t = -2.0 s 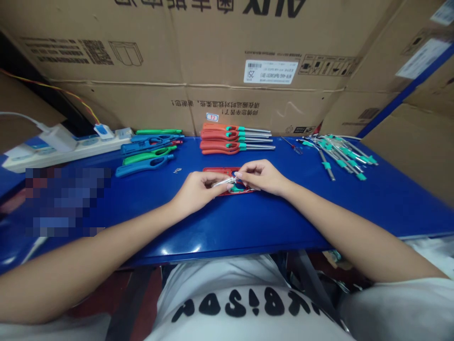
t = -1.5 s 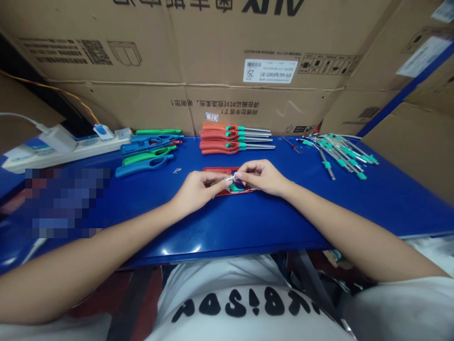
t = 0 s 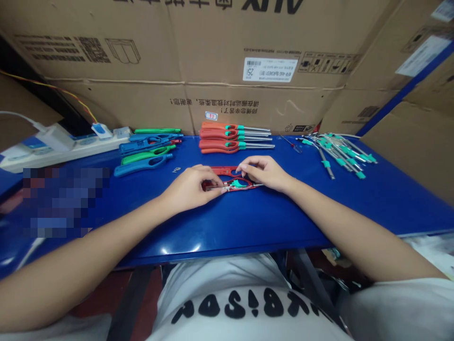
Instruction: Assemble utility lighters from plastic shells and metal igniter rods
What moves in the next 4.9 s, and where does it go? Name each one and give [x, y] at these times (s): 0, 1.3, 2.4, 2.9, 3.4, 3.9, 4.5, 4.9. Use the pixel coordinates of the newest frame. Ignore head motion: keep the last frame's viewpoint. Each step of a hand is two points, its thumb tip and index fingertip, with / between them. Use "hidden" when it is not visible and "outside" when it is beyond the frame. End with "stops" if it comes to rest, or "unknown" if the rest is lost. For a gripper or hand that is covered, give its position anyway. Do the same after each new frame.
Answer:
left hand: [227, 190]/[224, 188] [229, 193]/[227, 194] [230, 193]/[224, 193] [229, 195]/[224, 191] [227, 192]/[227, 192] [231, 200]/[244, 193] [230, 200]/[243, 192] [230, 197]/[241, 194]
right hand: [239, 166]/[240, 174] [232, 187]/[232, 184] [234, 188]/[232, 185] [244, 180]/[242, 179] [250, 190]/[248, 190] [249, 189]/[246, 191] [252, 188]/[246, 190] [252, 187]/[248, 190]

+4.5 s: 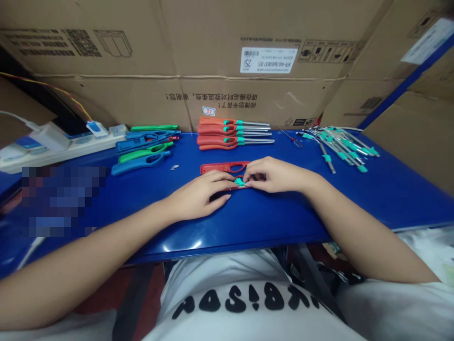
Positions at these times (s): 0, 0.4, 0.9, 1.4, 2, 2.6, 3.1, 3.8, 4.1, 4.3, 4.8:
left hand: [229, 197]/[242, 189] [229, 193]/[240, 191] [229, 194]/[240, 192] [229, 195]/[240, 193] [229, 195]/[242, 192] [229, 194]/[242, 193] [229, 194]/[241, 192] [228, 194]/[239, 191] [225, 188]/[232, 185] [219, 178]/[227, 173] [221, 179]/[229, 168]
right hand: [251, 184]/[245, 187] [252, 183]/[247, 187] [248, 185]/[246, 188] [246, 186]/[246, 190] [248, 185]/[246, 190] [245, 186]/[245, 190] [245, 187]/[245, 190] [248, 171]/[239, 172] [246, 172]/[244, 171] [245, 173]/[243, 171] [239, 160]/[242, 164]

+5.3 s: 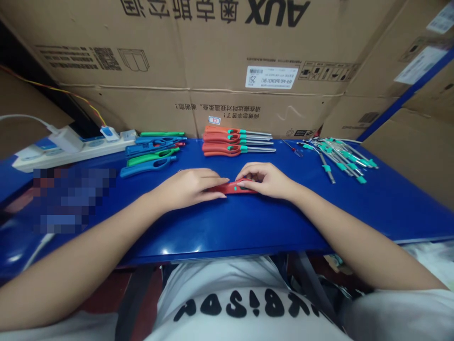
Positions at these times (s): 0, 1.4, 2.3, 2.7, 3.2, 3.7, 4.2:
red lighter body with metal rod: [233, 190] [232, 191] [232, 181] [233, 173] [231, 174] stops
red plastic shell half: [231, 187] [229, 187] [229, 178] [231, 170] [229, 173] [227, 176] [226, 176]
left hand: [223, 197]/[229, 185] [219, 194]/[226, 185] [222, 185]/[224, 180] [220, 179]/[222, 172] [218, 167]/[216, 176] [225, 185]/[225, 182] [223, 183]/[226, 177]
right hand: [239, 185]/[237, 183] [240, 195]/[232, 185] [247, 184]/[243, 180] [251, 175]/[250, 173] [246, 178]/[240, 174] [247, 178]/[248, 179] [250, 179]/[245, 166]

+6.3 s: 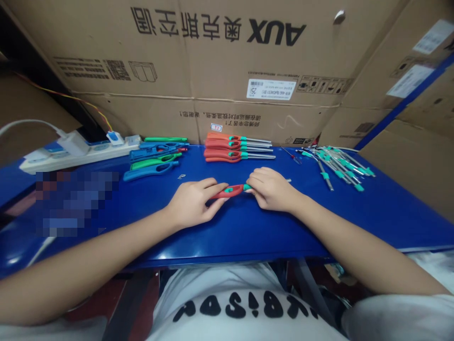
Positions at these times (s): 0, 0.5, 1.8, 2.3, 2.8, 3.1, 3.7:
red lighter body with metal rod: [228, 191] [229, 194] [239, 188] [248, 194] [237, 198] [238, 198] [245, 192]
red plastic shell half: [226, 191] [226, 193] [235, 188] [244, 194] [234, 198] [235, 198] [241, 191]
small red-handled screwdriver: [292, 155] [292, 155] [295, 156] [263, 129] [193, 175] [194, 174] [221, 157]
left hand: [225, 198]/[228, 187] [226, 199]/[228, 188] [224, 193]/[227, 184] [227, 203]/[238, 194] [228, 205]/[237, 200] [229, 205]/[238, 200] [230, 196]/[231, 183]
right hand: [248, 188]/[250, 191] [247, 190]/[250, 194] [292, 157]/[296, 157] [273, 136]/[273, 135] [204, 170]/[200, 171] [204, 169]/[200, 171] [235, 146]/[233, 150]

